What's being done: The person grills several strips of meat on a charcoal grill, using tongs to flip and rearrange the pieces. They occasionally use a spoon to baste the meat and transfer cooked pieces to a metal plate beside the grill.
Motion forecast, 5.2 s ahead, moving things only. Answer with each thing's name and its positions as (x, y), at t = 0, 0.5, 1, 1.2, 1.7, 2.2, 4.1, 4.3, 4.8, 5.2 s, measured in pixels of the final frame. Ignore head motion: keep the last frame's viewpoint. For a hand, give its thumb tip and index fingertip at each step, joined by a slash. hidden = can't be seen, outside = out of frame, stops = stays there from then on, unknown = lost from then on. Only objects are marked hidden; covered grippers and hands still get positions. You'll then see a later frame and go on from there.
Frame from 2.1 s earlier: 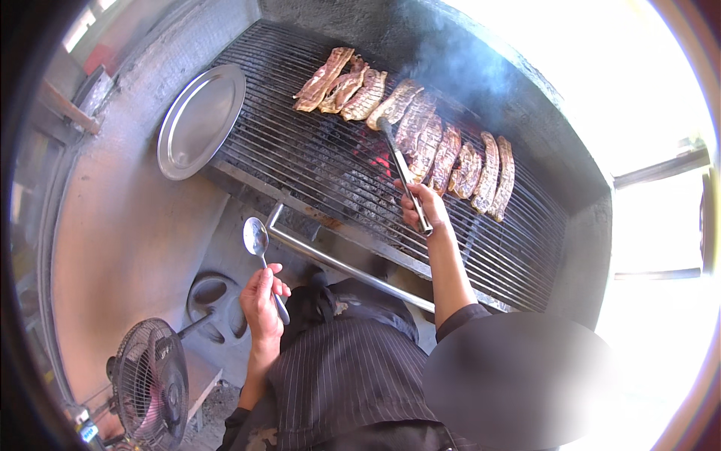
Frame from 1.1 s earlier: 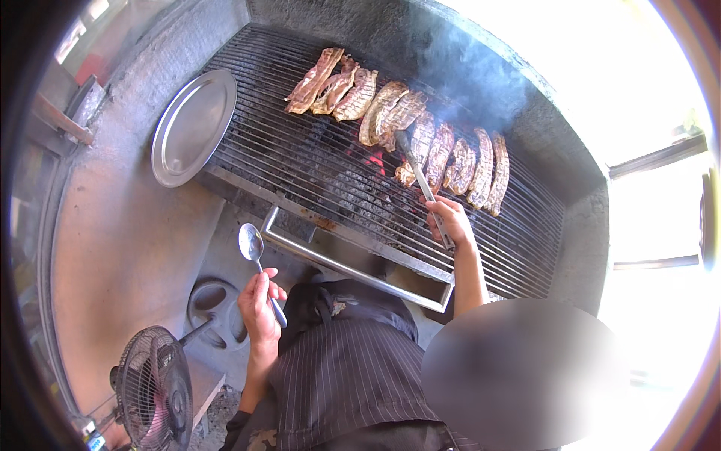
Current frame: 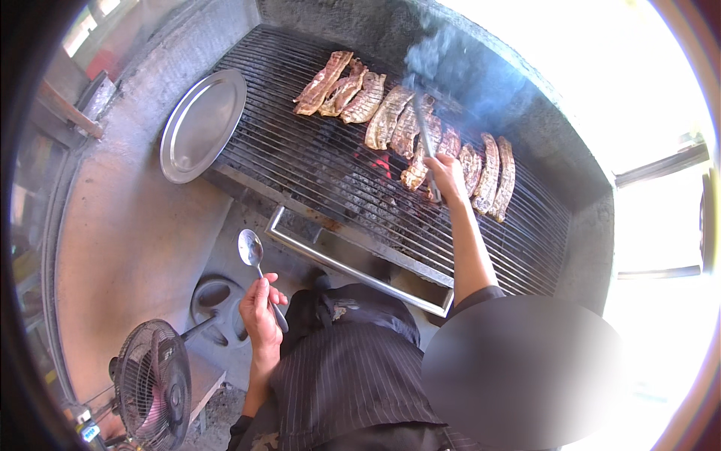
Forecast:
metal tongs: (426, 144) (430, 154) (418, 161) (407, 152) (386, 179) (409, 133) (420, 137) (414, 140) (415, 148) (375, 139)
metal spoon: (260, 276) (263, 275) (259, 275) (258, 277) (249, 286) (254, 286) (253, 298) (256, 289) stops
left hand: (263, 278)/(274, 276) (264, 279)/(276, 276) (259, 280)/(272, 276) (258, 282)/(271, 279) (251, 289)/(263, 286) (255, 290)/(267, 286) (254, 300)/(266, 296) (256, 292)/(268, 288) stops
right hand: (424, 161)/(425, 168) (427, 169)/(430, 173) (415, 181)/(420, 180) (408, 173)/(413, 174) (398, 188)/(384, 190) (428, 149)/(404, 150) (431, 142)/(414, 149) (428, 145)/(410, 149) (430, 155)/(412, 159) (391, 144)/(370, 149)

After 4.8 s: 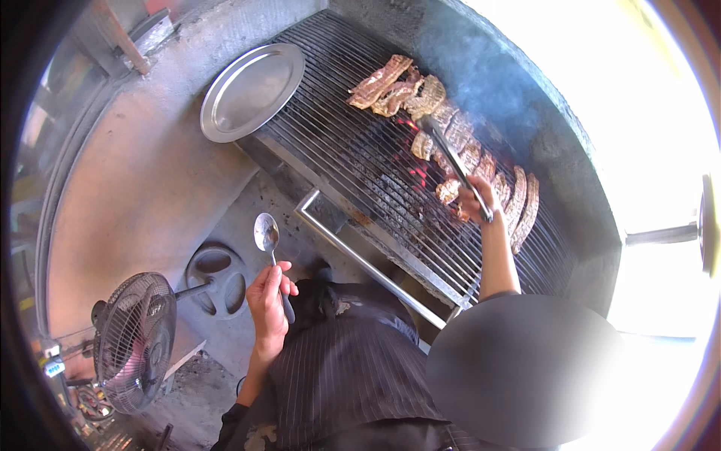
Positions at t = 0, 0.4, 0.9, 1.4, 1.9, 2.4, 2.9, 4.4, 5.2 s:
metal tongs: (456, 166) (423, 148) (481, 100) (447, 111) (447, 110) (461, 109) (448, 89) (451, 98) (458, 101)
metal spoon: (275, 264) (275, 262) (277, 261) (267, 271) (257, 286) (250, 294) (257, 297) (257, 300) (256, 305)
ragged meat strip: (398, 95) (401, 92) (417, 62) (394, 109) (398, 97) (399, 96) (398, 100) (402, 92) (403, 92)
left hand: (275, 266)/(288, 265) (275, 266)/(287, 265) (278, 265)/(290, 263) (267, 274)/(280, 273) (257, 288)/(269, 285) (250, 297)/(262, 292) (257, 299)/(268, 295) (258, 303)/(270, 298) (256, 308)/(268, 303)
right hand: (468, 177)/(451, 176) (436, 157)/(415, 156) (503, 128)/(472, 114) (460, 116)/(440, 113) (451, 110)/(441, 119) (474, 109)/(453, 112) (467, 104)/(471, 103) (459, 114)/(464, 113) (463, 114)/(468, 112)

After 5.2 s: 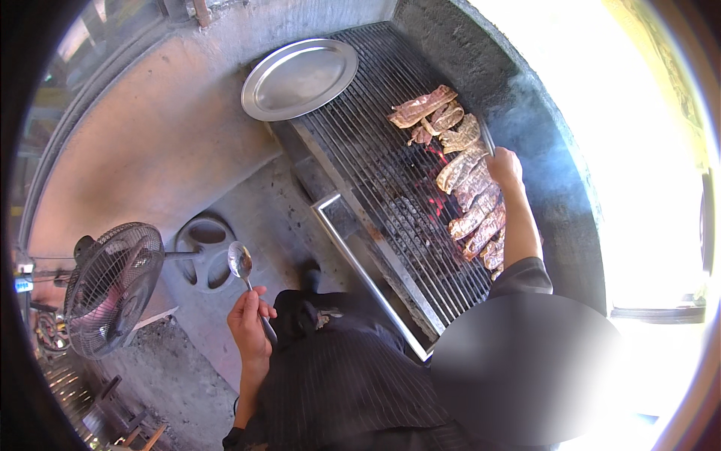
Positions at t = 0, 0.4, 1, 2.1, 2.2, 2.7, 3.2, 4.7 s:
metal tongs: (489, 144) (482, 141) (483, 143) (469, 182) (466, 184) (439, 191) (445, 167) (413, 215)
metal spoon: (250, 290) (254, 293) (252, 293) (265, 274) (268, 269) (278, 259) (283, 250) (291, 245)
left hand: (250, 292)/(263, 290) (252, 295)/(265, 293) (253, 296)/(265, 294) (263, 276)/(276, 276) (268, 273)/(280, 273) (278, 261)/(290, 263) (281, 254)/(294, 256) (290, 247)/(302, 250)
right hand: (490, 157)/(495, 157) (484, 157)/(490, 157) (484, 155)/(489, 156) (480, 203)/(484, 202) (473, 200)/(471, 209) (444, 201)/(430, 197) (444, 191)/(444, 195) (407, 247)/(411, 247)

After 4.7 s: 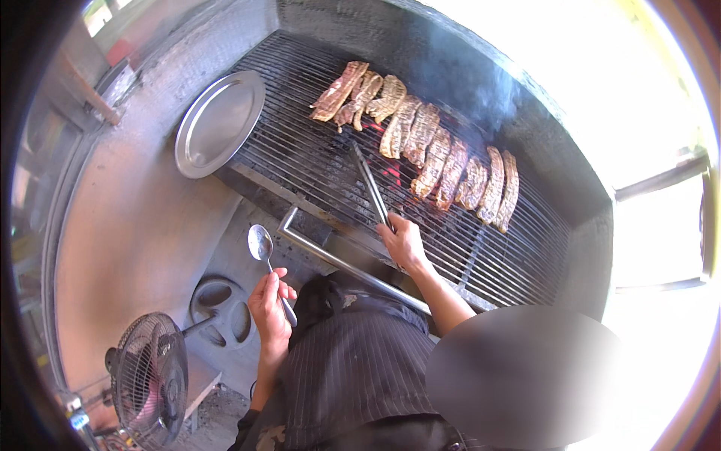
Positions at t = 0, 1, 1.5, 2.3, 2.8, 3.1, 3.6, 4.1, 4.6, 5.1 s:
metal tongs: (374, 194) (365, 185) (374, 168) (380, 174) (401, 174) (399, 171) (396, 169) (366, 200) (428, 270) (478, 291)
metal spoon: (272, 272) (274, 275) (265, 282) (259, 287) (255, 292) (256, 292) (255, 290) (282, 270) (297, 301) (351, 386)
left hand: (271, 274)/(283, 272) (273, 277)/(286, 277) (264, 285)/(277, 283) (259, 291)/(271, 290) (255, 295)/(267, 293) (257, 295)/(269, 293) (255, 293)/(267, 290) (280, 272)/(294, 271) (295, 301)/(307, 298) (350, 389)/(358, 384)
right hand: (381, 226)/(386, 224) (370, 212)/(377, 210) (391, 198)/(397, 191) (394, 189)/(398, 184) (414, 186)/(421, 184) (412, 183)/(420, 183) (409, 213)/(415, 210) (374, 227)/(381, 228) (431, 308)/(438, 298) (476, 321)/(485, 307)

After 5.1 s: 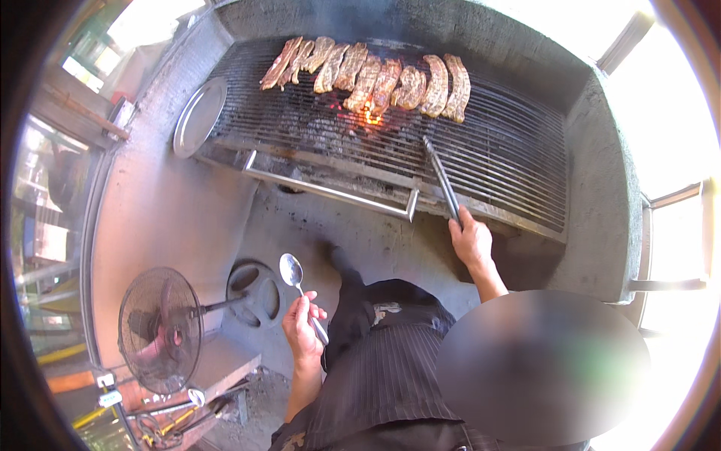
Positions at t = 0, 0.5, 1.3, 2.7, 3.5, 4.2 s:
metal tongs: (444, 185) (456, 201) (391, 148) (386, 200) (387, 200) (406, 115)
metal spoon: (303, 295) (295, 369) (240, 323) (245, 335) (247, 328) (252, 326)
reddish seared meat strip: (385, 87) (385, 87) (385, 87) (376, 106) (374, 106) (377, 77)
left hand: (302, 298)/(313, 295) (292, 365)/(298, 364) (241, 319)/(246, 320) (247, 335)/(250, 337) (247, 330)/(253, 331) (253, 331)/(256, 325)
right hand: (453, 221)/(462, 204) (459, 218)/(454, 217) (397, 177)/(411, 166) (394, 217)/(376, 212) (395, 215)/(379, 211) (415, 127)/(401, 128)

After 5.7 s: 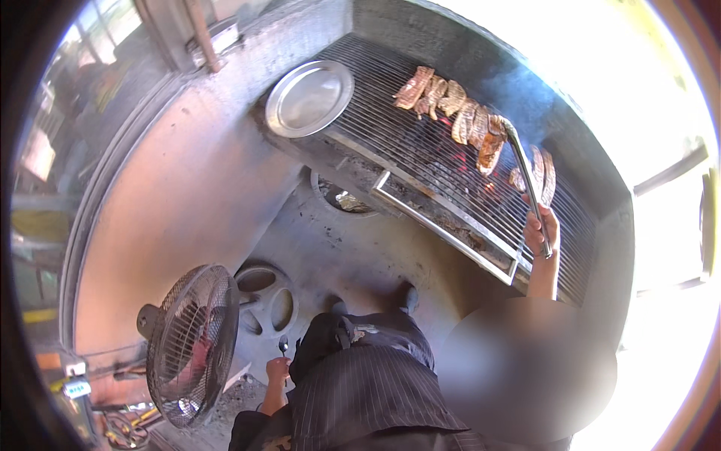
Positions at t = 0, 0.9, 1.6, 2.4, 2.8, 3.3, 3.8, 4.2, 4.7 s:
metal tongs: (528, 183) (328, 131) (506, 213) (515, 209) (490, 193) (513, 188) (497, 219) (494, 220) (497, 210)
metal spoon: (284, 357) (309, 402) (285, 349) (288, 345) (286, 349) (284, 348) stops
browned meat strip: (491, 149) (491, 149) (491, 149) (491, 149) (490, 147) (505, 137) (502, 152) (495, 153) (503, 153)
reddish seared meat strip: (492, 145) (297, 97) (303, 98) stops
left hand: (288, 360)/(291, 360) (313, 404)/(311, 405) (289, 350)/(292, 350) (292, 351)/(294, 349) (292, 352)/(292, 353) (290, 351)/(291, 352) (283, 347)/(284, 345) (281, 350)/(285, 350) (281, 353)/(285, 352)
right hand: (543, 205)/(525, 196) (334, 130)/(323, 138) (509, 220)/(495, 217) (509, 218)/(505, 223) (487, 218)/(499, 220) (510, 199)/(505, 206) (498, 229)/(485, 225) (499, 232)/(486, 227) (499, 220)/(487, 215)

